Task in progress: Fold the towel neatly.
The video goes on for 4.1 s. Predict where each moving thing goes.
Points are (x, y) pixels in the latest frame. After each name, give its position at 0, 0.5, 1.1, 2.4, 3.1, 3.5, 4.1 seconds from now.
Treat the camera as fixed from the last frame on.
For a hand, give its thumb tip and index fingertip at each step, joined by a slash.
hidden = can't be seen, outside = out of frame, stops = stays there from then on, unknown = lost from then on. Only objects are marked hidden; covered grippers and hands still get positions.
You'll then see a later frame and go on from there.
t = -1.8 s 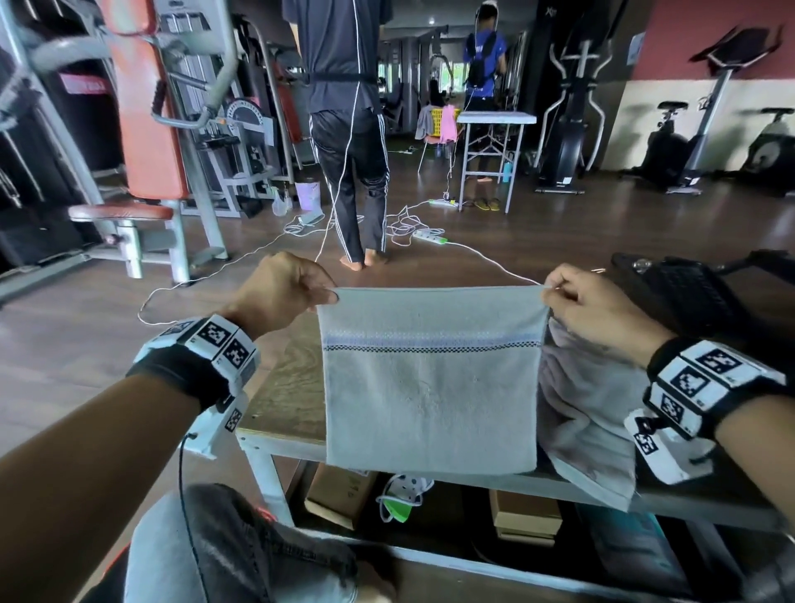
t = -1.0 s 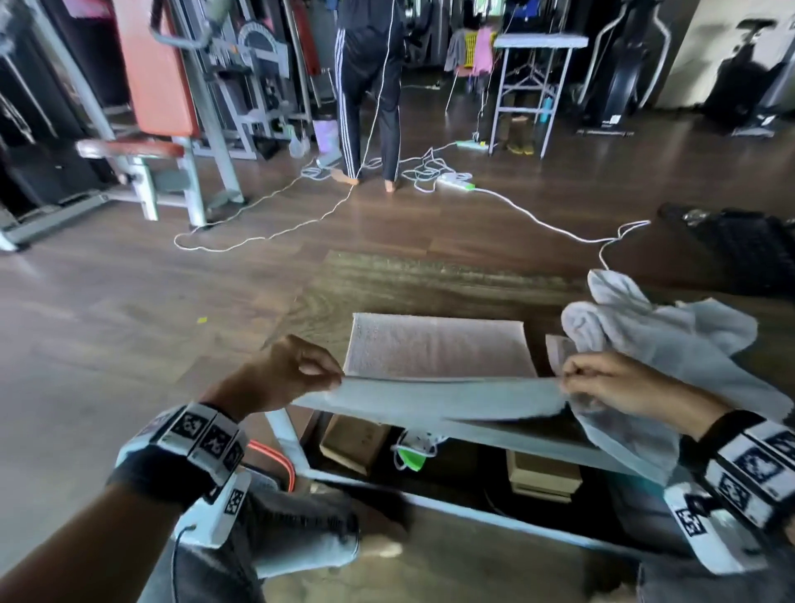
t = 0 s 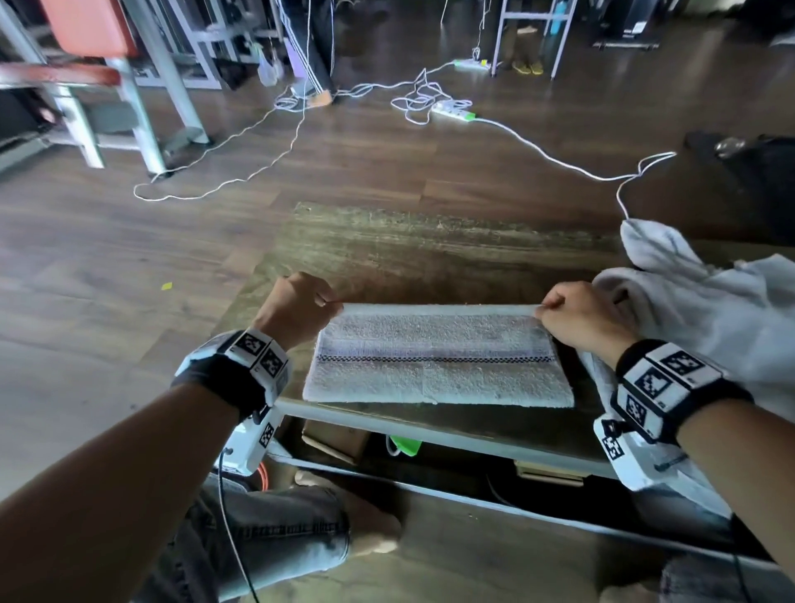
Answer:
white towel with checkered stripe: (437, 356) (438, 356) (463, 321) (467, 361) (457, 375) (442, 381) (446, 378)
left hand: (340, 304)/(335, 303) (339, 306)/(333, 303) (321, 341)/(319, 340) (365, 344)/(336, 380) (339, 389)/(347, 394) (431, 366)/(434, 341) (439, 379)/(438, 326)
right hand: (540, 310)/(541, 318) (537, 309)/(541, 315) (607, 353)/(608, 343) (593, 410)/(621, 438) (542, 427)/(550, 436) (444, 381)/(443, 339) (462, 385)/(460, 342)

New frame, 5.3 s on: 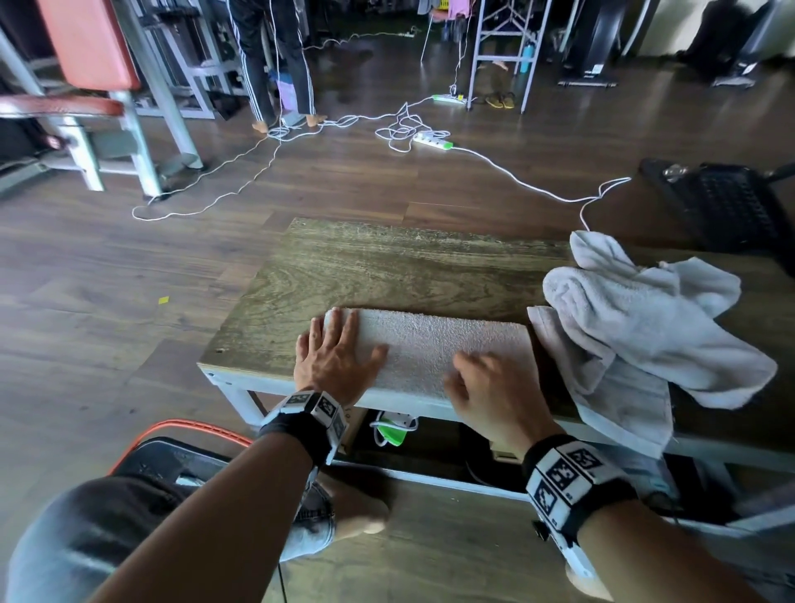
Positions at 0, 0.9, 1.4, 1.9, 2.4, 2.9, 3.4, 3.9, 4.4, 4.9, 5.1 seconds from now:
white towel with checkered stripe: (420, 353) (430, 339) (441, 338) (434, 357) (431, 354) (426, 361) (407, 346) (419, 354) (414, 348) (400, 339) (401, 343)
left hand: (386, 343)/(354, 308) (381, 344)/(374, 327) (368, 358)/(390, 340) (400, 342)/(396, 365) (409, 317)/(398, 332) (408, 325)/(406, 325) (438, 410)/(441, 346) (414, 340)/(416, 322) (415, 371)/(421, 341) (434, 366)/(439, 361) (446, 387)/(456, 372)
right hand: (454, 371)/(466, 380) (442, 427)/(444, 350) (467, 378)/(463, 380) (485, 364)/(485, 363) (483, 342)/(487, 350) (472, 358)/(468, 348) (464, 373)/(450, 367) (468, 381)/(448, 368) (452, 376)/(448, 361) (440, 386)/(441, 376) (445, 389)/(446, 368)

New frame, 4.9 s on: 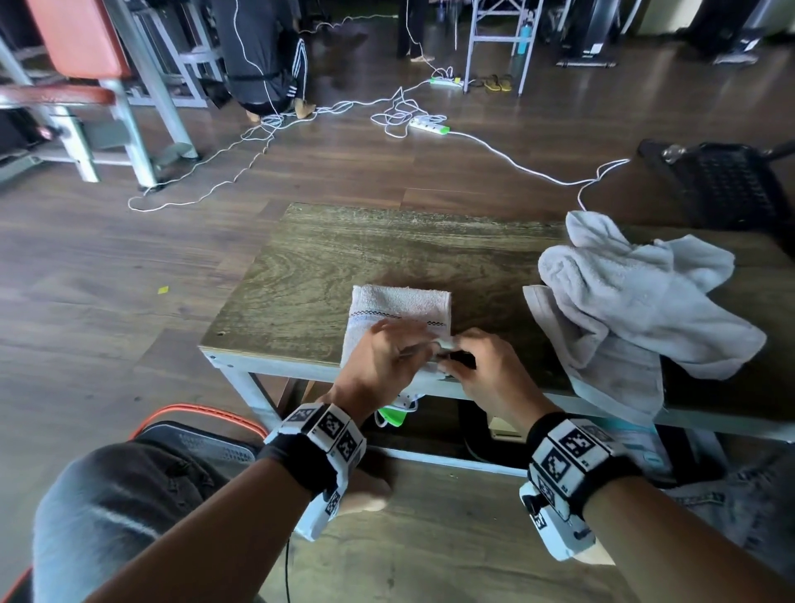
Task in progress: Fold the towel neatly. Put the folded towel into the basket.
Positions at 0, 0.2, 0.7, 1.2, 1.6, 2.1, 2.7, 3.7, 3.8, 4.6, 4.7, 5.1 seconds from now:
white towel with checkered stripe: (397, 318) (398, 323) (407, 325) (403, 328) (403, 328) (403, 328) (403, 328) (387, 322) (368, 314) (34, 455) outside outside
left hand: (430, 343)/(436, 339) (442, 363)/(452, 349) (424, 349)/(421, 322) (393, 321)/(391, 293) (399, 324)/(378, 289) (393, 314)/(360, 291) (367, 319)/(346, 301) (355, 286)/(343, 283) (328, 276)/(311, 278) outside outside outside
right hand: (436, 363)/(438, 354) (442, 366)/(442, 346) (461, 355)/(456, 353) (410, 330)/(416, 298) (408, 332)/(431, 293) (410, 333)/(442, 295) (436, 332)/(461, 310) (418, 285)/(424, 297) (410, 288)/(416, 286) (110, 369)/(141, 361) (78, 397)/(104, 374) (36, 506)/(33, 496)

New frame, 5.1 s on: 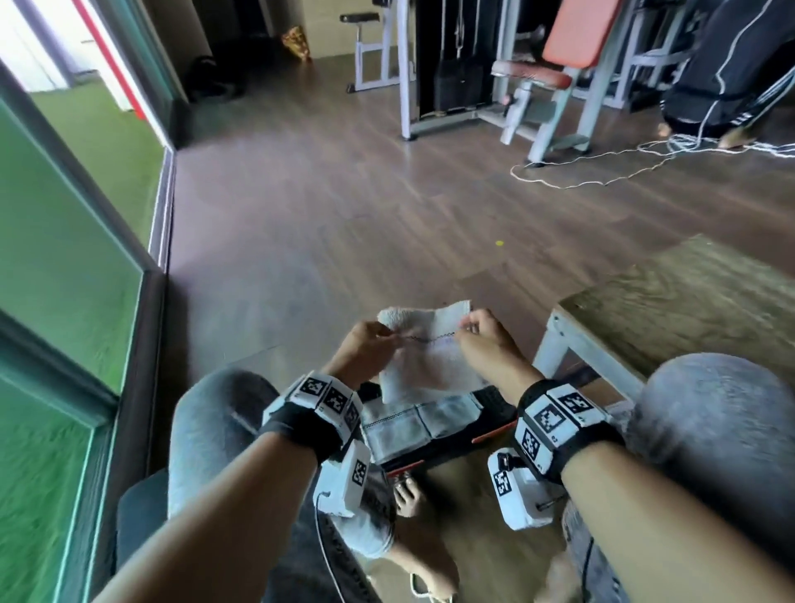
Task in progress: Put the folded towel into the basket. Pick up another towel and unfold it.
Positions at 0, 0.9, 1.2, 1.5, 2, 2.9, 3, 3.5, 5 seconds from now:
white towel with checkered stripe: (426, 351) (396, 407) (392, 409) (392, 406) (400, 391) hidden hidden hidden hidden
left hand: (404, 336)/(402, 344) (381, 408)/(380, 418) (382, 416)/(382, 418) (387, 413)/(378, 418) (404, 338)/(403, 350) (601, 302)/(589, 324) (626, 313)/(616, 334) outside outside
right hand: (461, 331)/(457, 324) (413, 390)/(411, 399) (412, 404)/(411, 409) (413, 396)/(412, 398) (422, 323)/(421, 337) (621, 313)/(612, 330) (652, 323)/(641, 339) outside outside

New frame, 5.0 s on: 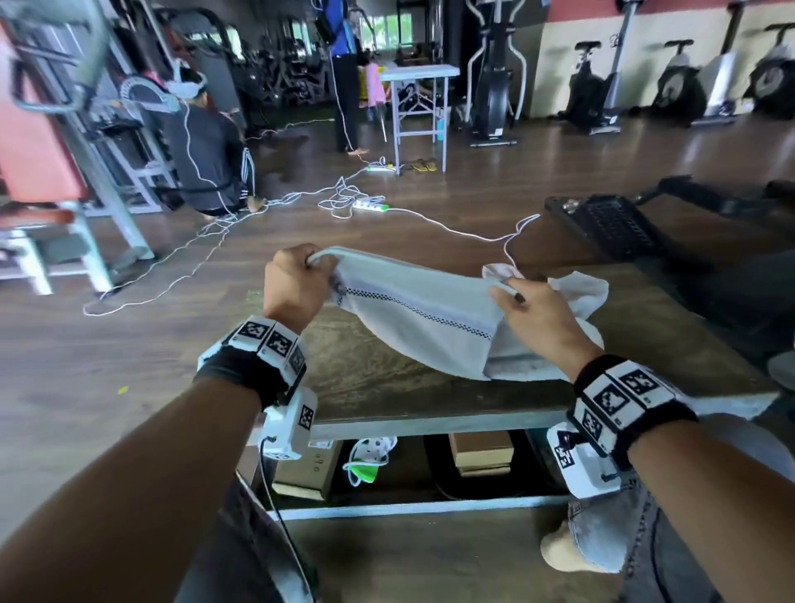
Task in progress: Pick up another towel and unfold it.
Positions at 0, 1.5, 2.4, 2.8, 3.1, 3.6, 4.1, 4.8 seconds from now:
white towel with checkered stripe: (429, 317) (387, 375) (365, 212) (366, 228) (369, 287) (367, 355) (368, 410) (379, 341)
left hand: (331, 255)/(331, 270) (384, 381)/(392, 371) (313, 213)/(317, 217) (311, 233)/(308, 241) (308, 323)/(302, 330) (303, 350)/(288, 370) (297, 376)/(287, 389) (315, 300)/(309, 305)
right hand: (493, 287)/(495, 289) (398, 356)/(397, 369) (441, 204)/(440, 213) (439, 237)/(448, 253) (450, 322)/(441, 322) (477, 335)/(479, 350) (469, 354)/(474, 363) (444, 287)/(445, 293)

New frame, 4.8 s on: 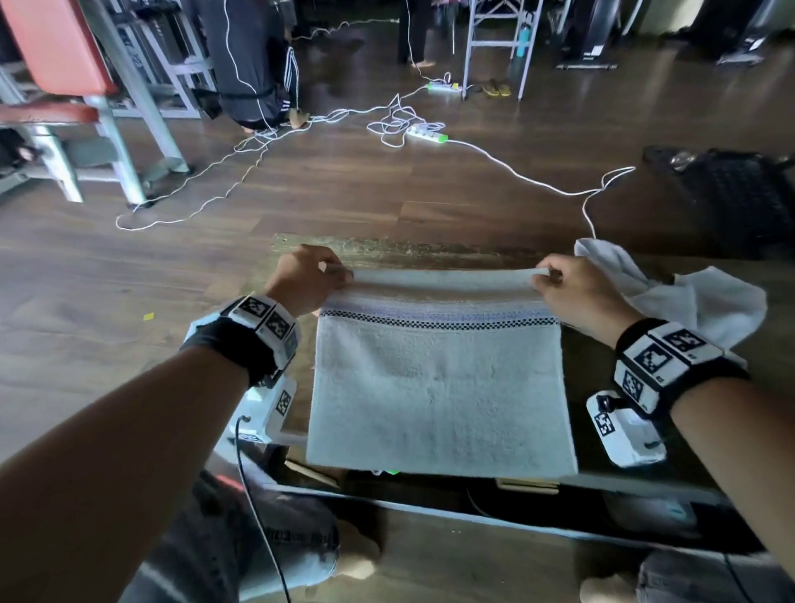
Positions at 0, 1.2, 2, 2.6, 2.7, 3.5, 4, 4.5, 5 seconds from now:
white towel with checkered stripe: (440, 373) (445, 392) (471, 406) (450, 402) (450, 403) (457, 401) stops
left hand: (351, 273)/(342, 278) (402, 350)/(401, 326) (521, 356)/(511, 357) (480, 372)/(482, 373) (484, 371)/(489, 373) (509, 358)/(512, 344) (505, 358)/(512, 348) (515, 359)/(518, 351) (509, 356)/(511, 348)
right hand: (533, 278)/(532, 285) (507, 357)/(507, 346) (535, 338)/(517, 331) (487, 379)/(490, 370) (497, 384)/(496, 373) (510, 366)/(507, 357) (514, 365)/(516, 358) stops

